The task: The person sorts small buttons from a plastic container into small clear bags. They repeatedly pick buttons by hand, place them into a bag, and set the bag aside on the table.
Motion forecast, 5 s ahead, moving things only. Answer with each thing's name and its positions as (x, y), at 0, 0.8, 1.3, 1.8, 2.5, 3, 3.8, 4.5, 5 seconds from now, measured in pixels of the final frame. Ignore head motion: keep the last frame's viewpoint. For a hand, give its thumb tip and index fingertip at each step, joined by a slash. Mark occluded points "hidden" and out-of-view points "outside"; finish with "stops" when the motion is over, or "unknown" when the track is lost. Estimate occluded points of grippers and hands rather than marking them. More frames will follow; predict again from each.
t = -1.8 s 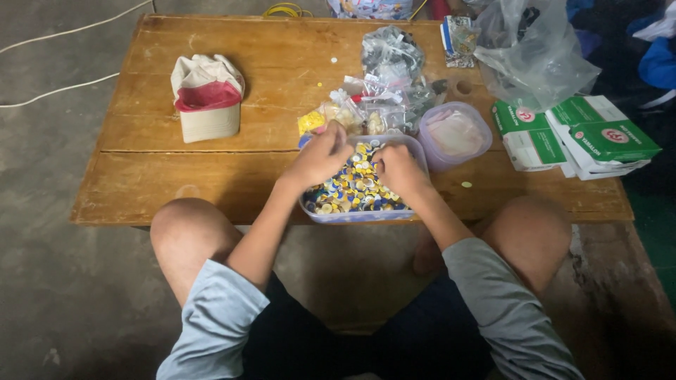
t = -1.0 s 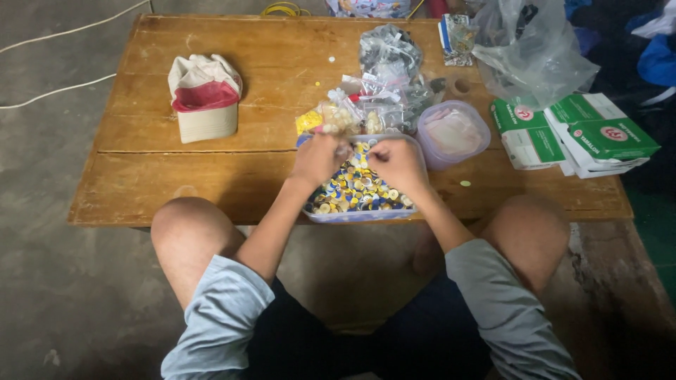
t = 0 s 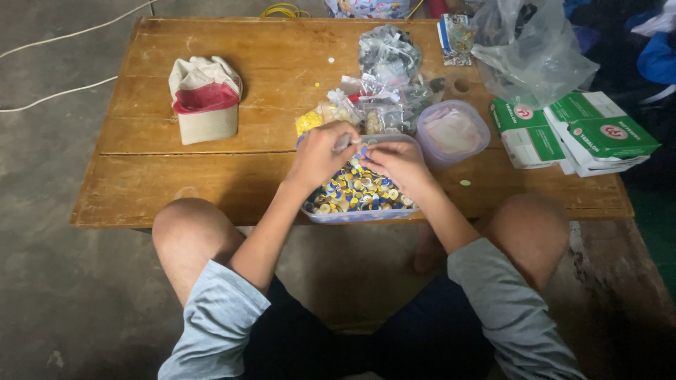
small clear plastic bag: (343, 142) (345, 161) (347, 165) (350, 172) (331, 143) (333, 141) (329, 143) (341, 157) (343, 165)
small blue button: hidden hidden hidden hidden (365, 157) (372, 144) (373, 149) (364, 156) (347, 165)
left hand: (358, 148)/(358, 140) (349, 170)/(350, 164) (350, 172)/(352, 167) (354, 181)/(356, 179) (356, 138)/(358, 133) (364, 140)/(361, 133) (364, 149)/(357, 140) (362, 172)/(350, 169) (366, 181)/(354, 174)
right hand: (365, 152)/(365, 146) (364, 173)/(361, 170) (365, 172)/(362, 170) (371, 162)/(371, 158) (368, 154)/(368, 147) (362, 150)/(367, 134) (359, 151)/(357, 143) (359, 156)/(352, 150) (354, 163)/(344, 159)

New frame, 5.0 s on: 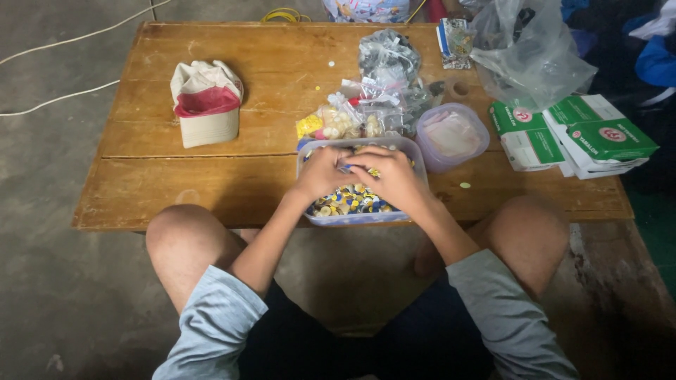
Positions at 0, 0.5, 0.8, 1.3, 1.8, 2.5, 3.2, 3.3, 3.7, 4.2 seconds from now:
small clear plastic bag: (343, 167) (346, 172) (344, 165) (345, 166) (354, 157) (351, 153) (343, 144) (341, 143) (339, 142) (344, 146)
small blue button: hidden hidden hidden hidden hidden hidden (363, 162) (364, 158) (369, 150) (371, 147)
left hand: (366, 183)/(354, 177) (369, 195)/(362, 188) (366, 185)/(364, 171) (366, 183)/(366, 174) (372, 179)/(366, 173) (362, 171)/(352, 142) (359, 151)/(343, 147) (363, 147)/(346, 129) (363, 142)/(349, 129) (361, 150)/(355, 129)
right hand: (354, 165)/(344, 161) (350, 173)/(349, 167) (351, 166)/(343, 162) (352, 171)/(346, 166) (367, 153)/(366, 145) (369, 153)/(373, 153) (362, 168)/(363, 159) (365, 163)/(367, 153) (365, 145)/(362, 141) (377, 155)/(361, 140)

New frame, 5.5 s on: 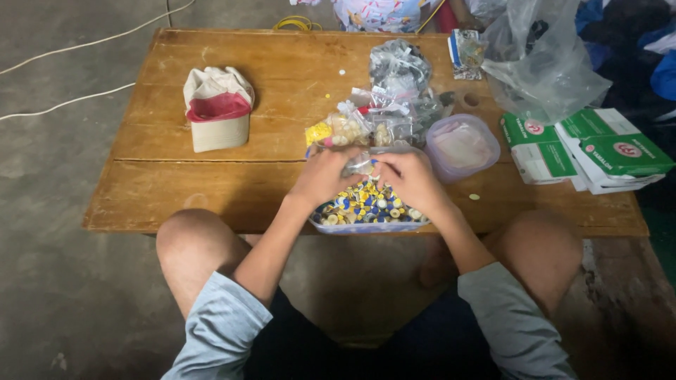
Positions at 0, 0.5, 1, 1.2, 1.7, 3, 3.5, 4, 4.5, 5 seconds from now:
small clear plastic bag: (359, 165) (364, 163) (366, 166) (364, 169) (366, 163) (325, 130) (334, 130) (346, 137) (353, 141) (355, 152)
left hand: (364, 179)/(366, 155) (369, 177)/(365, 153) (375, 181)/(373, 159) (372, 182)/(371, 160) (384, 174)/(380, 151) (350, 135)/(324, 124) (359, 137)/(335, 129) (356, 154)/(343, 127) (360, 159)/(350, 136) (367, 162)/(355, 142)
right hand: (378, 166)/(369, 160) (381, 157)/(379, 153) (385, 166)/(373, 157) (389, 172)/(374, 157) (379, 159)/(375, 151) (360, 203)/(358, 182) (381, 219)/(383, 207) (379, 194)/(375, 180) (377, 213)/(376, 203) (380, 207)/(371, 201)

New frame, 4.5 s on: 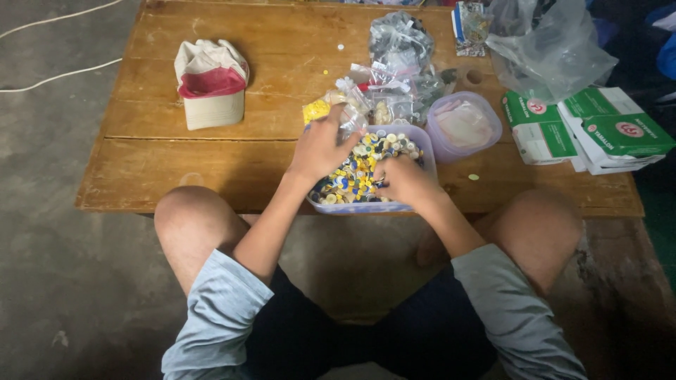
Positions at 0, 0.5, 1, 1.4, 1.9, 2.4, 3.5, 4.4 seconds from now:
small clear plastic bag: (352, 118) (354, 129) (355, 142) (336, 154) (320, 140) (337, 155) (339, 158) (338, 151)
left hand: (359, 136)/(349, 113) (367, 139)/(353, 119) (368, 156)/(358, 135) (358, 153)/(339, 138) (332, 132)/(330, 133) (347, 147)/(339, 146) (353, 164)/(343, 149) (351, 156)/(340, 141)
right hand: (376, 193)/(374, 183) (378, 187)/(369, 181) (389, 180)/(383, 183) (378, 185)/(378, 181) (361, 167)/(354, 159) (353, 173)/(352, 167) (367, 159)/(361, 155) (350, 175)/(346, 170)

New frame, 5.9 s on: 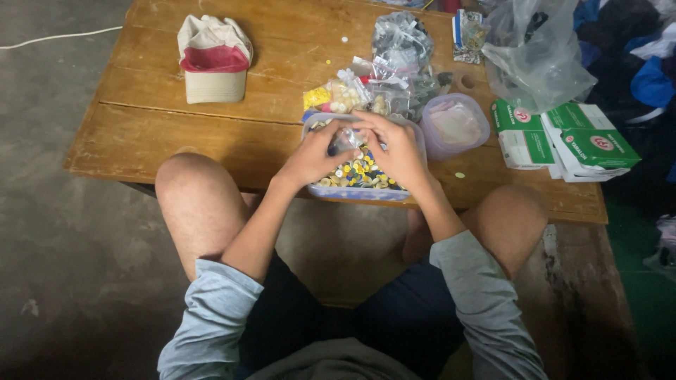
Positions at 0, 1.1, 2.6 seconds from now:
small clear plastic bag: (348, 137) (333, 142) (335, 132)
left hand: (357, 154)/(356, 128) (339, 170)/(335, 138) (356, 145)/(349, 141)
right hand: (372, 132)/(354, 110) (369, 162)/(367, 157) (351, 146)/(350, 138)

